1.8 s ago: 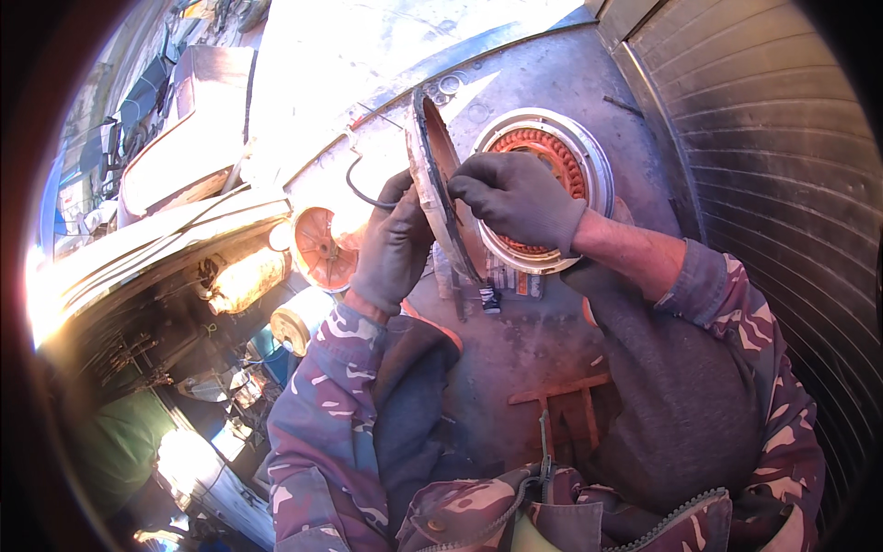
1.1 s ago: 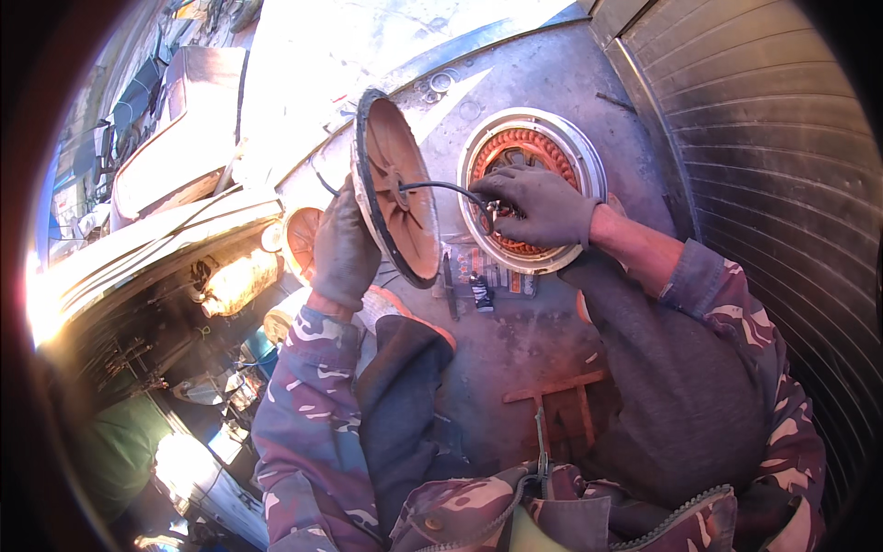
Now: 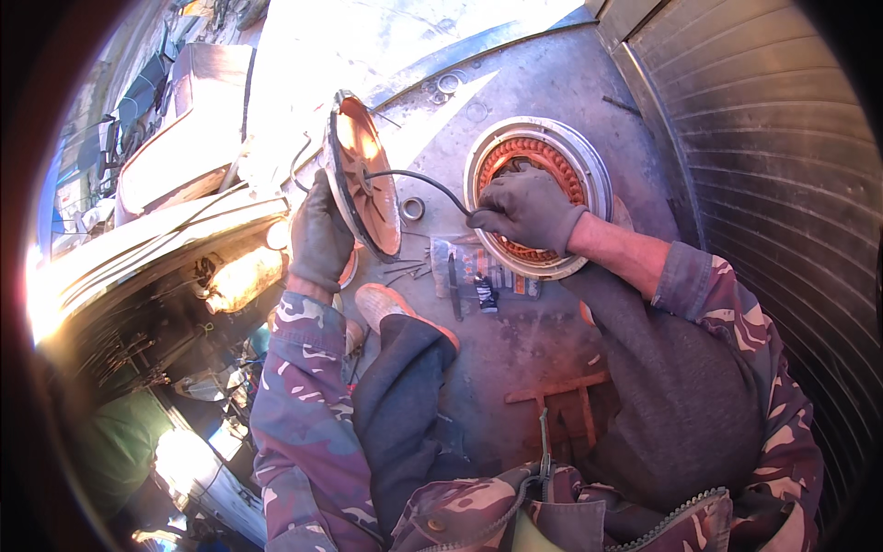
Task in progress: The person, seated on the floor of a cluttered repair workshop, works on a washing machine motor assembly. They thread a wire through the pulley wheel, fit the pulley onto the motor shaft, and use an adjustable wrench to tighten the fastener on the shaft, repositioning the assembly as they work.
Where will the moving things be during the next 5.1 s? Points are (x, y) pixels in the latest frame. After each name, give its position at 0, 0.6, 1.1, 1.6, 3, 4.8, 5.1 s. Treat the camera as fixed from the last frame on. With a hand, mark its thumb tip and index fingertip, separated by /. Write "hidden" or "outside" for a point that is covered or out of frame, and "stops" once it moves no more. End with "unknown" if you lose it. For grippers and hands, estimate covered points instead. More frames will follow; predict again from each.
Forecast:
round metal motor cover: (363, 174) (370, 187) (424, 183) (414, 184) (429, 201) (435, 194) (457, 201)
black motor cable with connectors: (418, 177) (398, 180) (341, 204) (333, 208) (441, 210) (443, 201) (405, 154)
left hand: (329, 179)/(350, 169) (337, 185)/(364, 175) (383, 179)/(408, 167) (369, 183)/(394, 178) (401, 186)/(418, 180) (408, 181)/(426, 176) (428, 183)/(439, 180)
right hand: (474, 224)/(489, 211) (453, 213)/(426, 179) (444, 209)/(431, 183) (451, 208)/(468, 207) (454, 217)/(466, 203) (456, 203)/(475, 211) (463, 206)/(468, 204)

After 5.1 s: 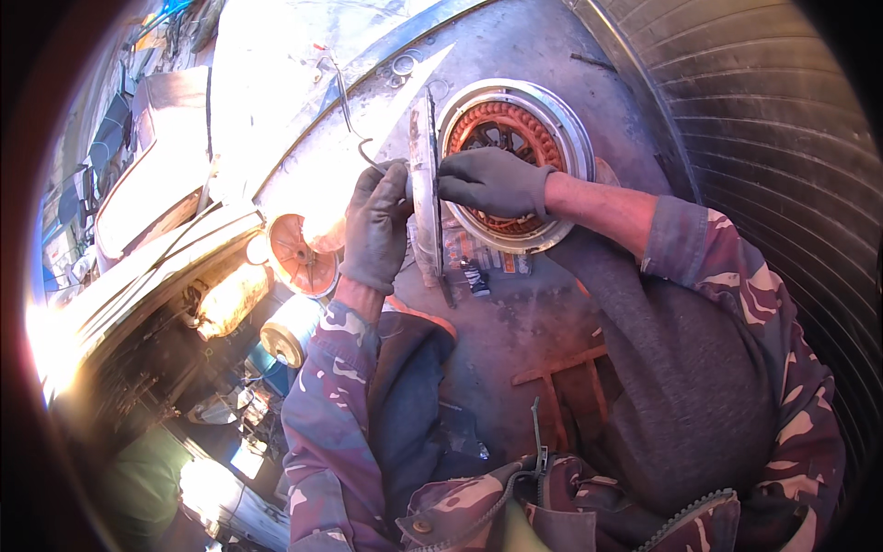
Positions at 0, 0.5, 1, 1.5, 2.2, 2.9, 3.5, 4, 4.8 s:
round metal motor cover: (425, 186) (436, 184) (448, 186) (453, 179) (460, 166) (463, 168) (477, 166) (483, 175) (483, 174)
black motor cable with connectors: (363, 146) (379, 133) (387, 119) (389, 114) (399, 100) (408, 99) (413, 103) (423, 114) (429, 116)
left hand: (391, 172)/(404, 167) (398, 178)/(407, 171) (401, 177)/(407, 178) (405, 183)/(402, 184) (420, 172)/(402, 170) (444, 186)/(416, 164) (459, 183)/(429, 165) (474, 192)/(441, 184) (478, 190)/(448, 183)
right hand: (431, 190)/(439, 188) (449, 194)/(453, 189) (454, 182)/(448, 181) (496, 138)/(485, 124) (514, 96)/(522, 82) (525, 95)/(524, 88) (529, 94)/(522, 87) (537, 107)/(528, 93) (544, 108)/(533, 95)

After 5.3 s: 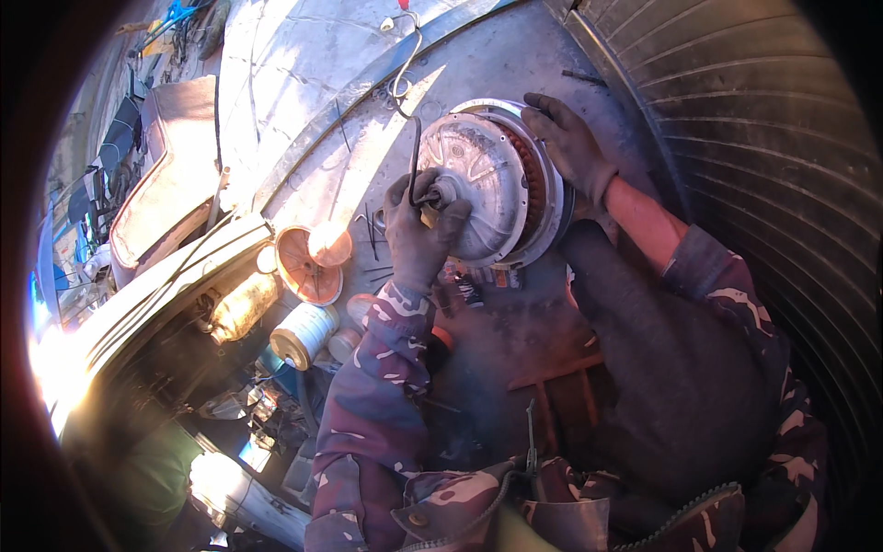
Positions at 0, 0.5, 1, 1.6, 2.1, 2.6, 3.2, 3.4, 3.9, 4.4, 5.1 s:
round metal motor cover: (468, 188) (470, 181) (456, 186) (456, 186) (456, 186) (456, 186) (467, 165) (473, 155) (473, 155) (477, 150) (476, 148)
motor body with copper windings: (513, 179) (512, 180) (504, 187) (501, 196) stops
black motor cable with connectors: (418, 130) (423, 113) (463, 61) stops
adjustable wrench: hidden hidden hidden (321, 365) (321, 365) (340, 368) (358, 370) (343, 379) (283, 442) (392, 221) (399, 178)
left hand: (465, 208)/(429, 175) (479, 192)/(434, 150) (274, 369)/(269, 347) (455, 438)/(456, 430) (382, 366)/(388, 359) (383, 328)/(382, 330) (357, 353)/(362, 351) (349, 379)/(354, 374) (311, 451)/(312, 437) (392, 224)/(403, 224) (414, 193)/(416, 191)
right hand: (526, 110)/(524, 102) (528, 97)/(523, 99) (562, 82)/(564, 82) (438, 76)/(397, 60) (396, 389)/(391, 344) (462, 328)/(472, 275) (487, 144)/(497, 88) (472, 152)/(480, 103) (463, 150)/(470, 112) (467, 141)/(477, 104) (467, 142)/(477, 108)

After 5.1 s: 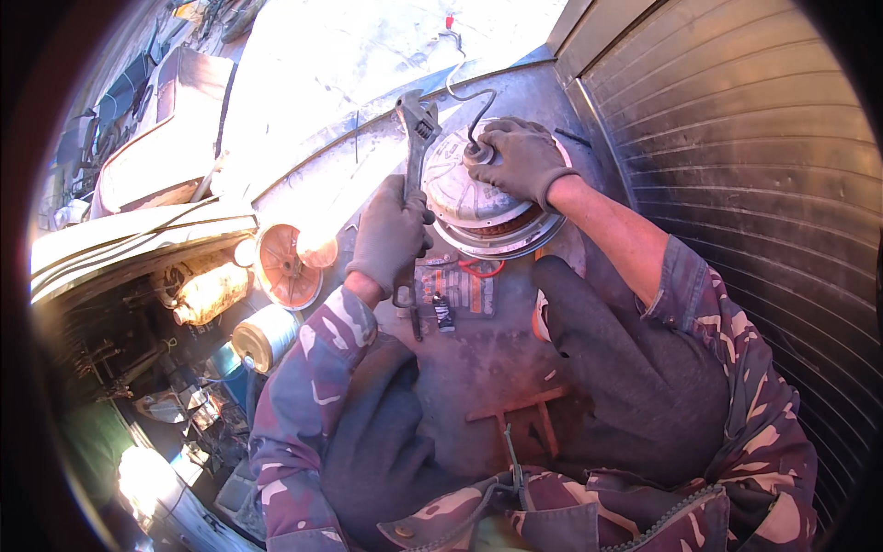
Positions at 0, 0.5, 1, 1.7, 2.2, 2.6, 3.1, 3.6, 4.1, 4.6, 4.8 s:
adjustable wrench: (413, 186) (424, 208) (427, 213) (409, 198) (417, 202) (421, 211) (433, 221) (427, 216) (362, 243) (371, 261) (374, 261)
left hand: (424, 201)/(423, 202) (432, 211)/(430, 212) (435, 217)/(433, 218) (421, 210)/(421, 209) (429, 216)/(429, 215) (428, 219)/(428, 216) (438, 226)/(436, 223) (433, 223)/(433, 222) (369, 239)/(371, 237) (378, 264)/(378, 261) (380, 260)/(378, 263)

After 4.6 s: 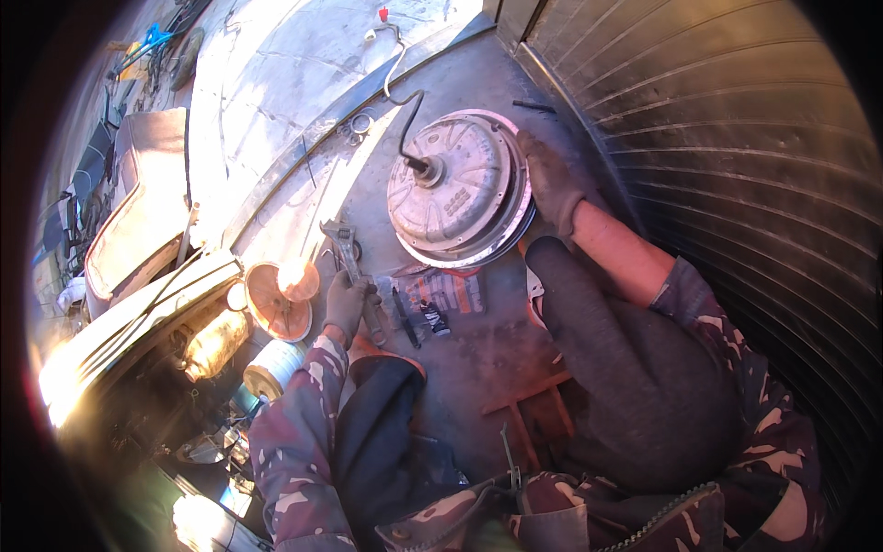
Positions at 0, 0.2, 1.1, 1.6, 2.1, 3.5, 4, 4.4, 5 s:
round metal motor cover: (446, 182) (451, 175) (462, 177) (469, 179) (486, 182) (482, 182) (484, 185) (484, 188) (486, 192)
motor body with copper windings: (469, 197) (472, 194) (481, 195) (480, 193) (491, 194) (484, 192) (486, 194) (487, 196) (488, 200)
black motor cable with connectors: (419, 95) (433, 86) (429, 89) (455, 85) (495, 88) (486, 92) (490, 97) (492, 103) (501, 106)
adjustable wrench: (356, 279) (359, 278) (354, 261) (354, 261) (354, 261) (443, 231) (458, 225) (462, 233) (435, 237)
left hand: (363, 280)/(363, 276) (365, 275)/(365, 277) (472, 180)/(429, 154) (502, 177)/(442, 151) (465, 190)/(416, 166) (444, 267)/(441, 254) (459, 254)/(449, 244) (462, 258)/(450, 251) (451, 267)/(449, 267)
right hand: (521, 131)/(502, 140) (520, 118)/(497, 133) (520, 121)/(492, 134) (517, 136)/(514, 138) (520, 162)/(551, 129) (512, 169)/(551, 132) (514, 174)/(552, 135) (517, 177)/(552, 135) (523, 184)/(556, 141)

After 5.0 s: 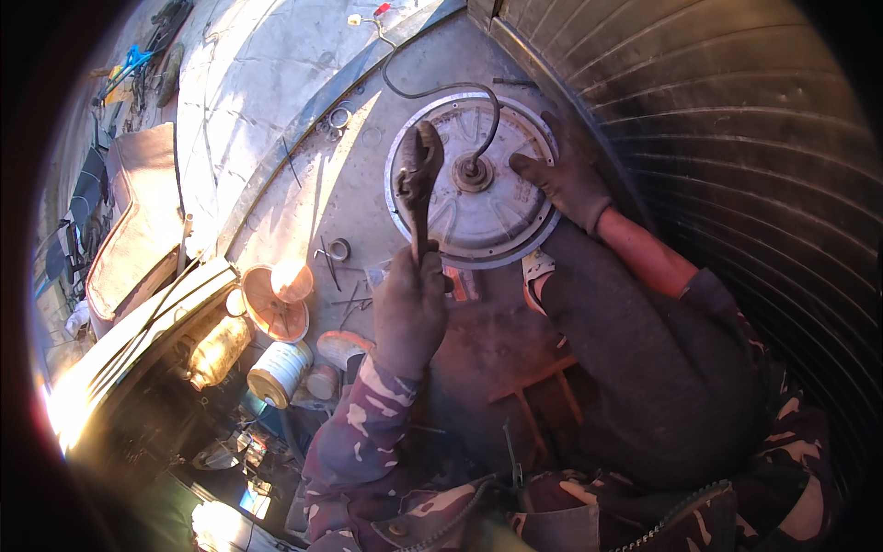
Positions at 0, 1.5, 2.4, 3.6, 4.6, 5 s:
round metal motor cover: (472, 177) (473, 184) (493, 169) (471, 167) stops
black motor cable with connectors: (476, 86) (479, 98) (532, 76) (481, 74) stops
adjustable wrench: (418, 228) (418, 235) (368, 264) (443, 228) (429, 217) (429, 213)
left hand: (435, 258)/(435, 258) (442, 256)/(439, 255) (381, 259)/(391, 265) (448, 246)/(447, 248) stops
right hand: (509, 165)/(542, 117) (510, 168)/(538, 120) (534, 148)/(540, 106) (506, 156)/(544, 118) stops

